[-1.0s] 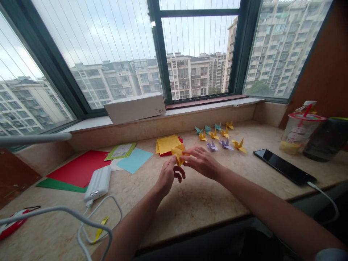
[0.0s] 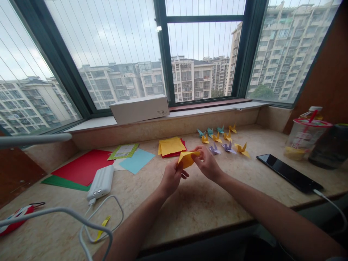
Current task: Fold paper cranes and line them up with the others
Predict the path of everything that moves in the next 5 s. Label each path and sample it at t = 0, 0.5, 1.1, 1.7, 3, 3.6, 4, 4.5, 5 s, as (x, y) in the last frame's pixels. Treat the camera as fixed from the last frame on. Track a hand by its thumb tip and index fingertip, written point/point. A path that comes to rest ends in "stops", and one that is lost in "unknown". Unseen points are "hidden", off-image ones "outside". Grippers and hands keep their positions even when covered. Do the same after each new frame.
left hand: (186, 162)/(188, 162) (185, 162)/(188, 166) (187, 161)/(186, 171) (187, 161)/(188, 168) (185, 161)/(186, 169) (184, 160)/(184, 171) (181, 160)/(181, 171) (185, 163)/(184, 172) (185, 162)/(187, 168)
right hand: (192, 154)/(194, 152) (194, 153)/(195, 152) (195, 153)/(195, 150) (193, 154)/(191, 153) (197, 150)/(193, 149) (201, 146)/(197, 145) (198, 155)/(197, 152) (200, 159)/(199, 159) (197, 160)/(195, 160)

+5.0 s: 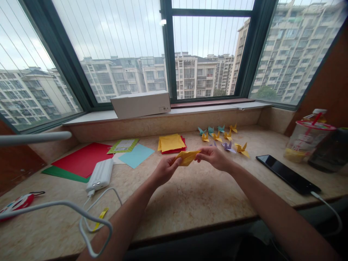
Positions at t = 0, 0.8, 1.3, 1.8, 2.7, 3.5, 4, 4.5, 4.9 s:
yellow origami paper being folded: (188, 157) (188, 157) (189, 156) (189, 162) (179, 154) (181, 164) (181, 164) (187, 161) (187, 162)
left hand: (184, 159)/(186, 164) (185, 160)/(188, 162) (185, 159)/(189, 163) (188, 164)/(190, 167) (178, 151)/(185, 155) (183, 157)/(185, 159) (183, 157)/(186, 158) (189, 161)/(192, 156) (188, 160)/(191, 157)
right hand: (197, 157)/(194, 158) (196, 153)/(196, 155) (199, 148)/(197, 153) (193, 156)/(191, 157) (187, 172)/(182, 166) (186, 170)/(183, 166) (187, 167)/(183, 166) (191, 156)/(189, 151) (190, 157)/(189, 148)

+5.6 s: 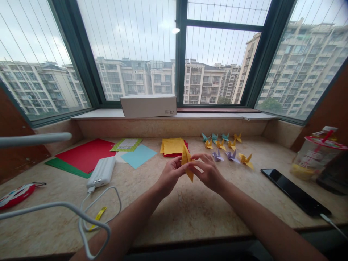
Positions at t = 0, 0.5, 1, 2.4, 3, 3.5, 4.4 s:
yellow origami paper being folded: (187, 162) (186, 162) (190, 163) (188, 162) (186, 168) (191, 171) (187, 163)
left hand: (190, 164)/(191, 157) (187, 160)/(190, 160) (190, 162)/(193, 163) (187, 160)/(191, 160) (182, 156)/(189, 157) (192, 168)/(194, 161) (185, 167)/(191, 155)
right hand: (191, 168)/(187, 165) (194, 164)/(191, 161) (196, 160)/(194, 152) (195, 160)/(195, 161) (194, 167)/(192, 169) (197, 166)/(192, 168) (189, 166)/(194, 160)

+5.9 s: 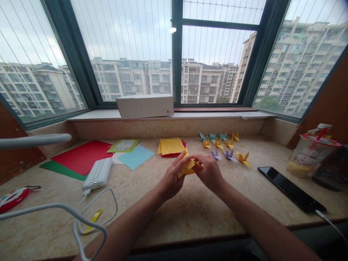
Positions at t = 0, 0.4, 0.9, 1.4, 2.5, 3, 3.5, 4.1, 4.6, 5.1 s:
yellow origami paper being folded: (188, 166) (178, 160) (178, 160) (179, 160) (187, 158) (187, 161) (183, 157) (186, 157) (188, 160) (187, 163)
left hand: (186, 170)/(192, 157) (178, 157)/(180, 150) (170, 154)/(181, 151) (172, 155)/(181, 148) (185, 161)/(188, 157) (189, 168)/(190, 155) (178, 158)/(184, 156) (179, 158)/(186, 157) (188, 166)/(188, 155) (188, 169)/(188, 157)
right hand: (191, 162)/(189, 159) (188, 168)/(185, 158) (184, 173)/(180, 163) (184, 174)/(181, 163) (188, 167)/(185, 162) (195, 161)/(189, 156) (192, 166)/(183, 161) (187, 167)/(189, 169) (196, 156)/(198, 156) (189, 163)/(193, 151)

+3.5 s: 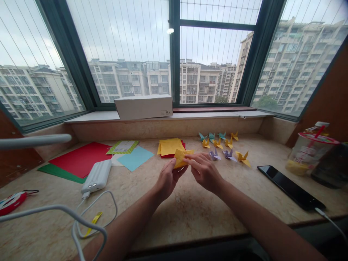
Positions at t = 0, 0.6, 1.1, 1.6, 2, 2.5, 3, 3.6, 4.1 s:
yellow origami paper being folded: (182, 158) (186, 158) (187, 161) (186, 164) (190, 165) (190, 170) (189, 168) (189, 170) (184, 166)
left hand: (178, 159)/(184, 156) (179, 158)/(186, 157) (188, 167)/(187, 156) (188, 169)/(187, 157) (189, 172)/(190, 159) (189, 174)/(192, 160) (186, 168)/(189, 157) (191, 169)/(190, 163) (190, 169)/(187, 164)
right hand: (192, 167)/(183, 162) (187, 167)/(188, 169) (196, 156)/(198, 156) (189, 164)/(192, 151) (193, 162)/(194, 155) (193, 163)/(195, 163) (197, 164)/(191, 165) (193, 160)/(191, 154) (190, 162)/(191, 157)

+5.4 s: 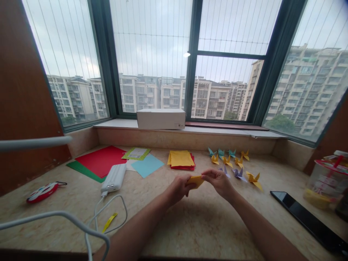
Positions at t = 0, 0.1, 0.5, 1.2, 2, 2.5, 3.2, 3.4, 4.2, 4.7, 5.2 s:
yellow origami paper being folded: (195, 181) (197, 180) (197, 179) (197, 174) (187, 177) (196, 180) (170, 154) (168, 153) (188, 173) stops
left hand: (196, 186)/(196, 186) (196, 186)/(194, 188) (193, 183)/(191, 189) (188, 173)/(187, 178) (191, 170)/(192, 173) (202, 183)/(201, 183) (170, 159)/(169, 162) (169, 158)/(168, 162) (193, 173)/(193, 174) (196, 176)/(196, 174) (194, 173)/(195, 173)
right hand: (201, 178)/(201, 176) (200, 181)/(199, 180) (201, 179)/(200, 180) (205, 171)/(202, 172) (196, 183)/(193, 183) (201, 173)/(198, 175) (185, 167)/(183, 165) (189, 163)/(188, 164) (193, 171)/(192, 167) (196, 173)/(194, 169) (196, 174)/(193, 170)

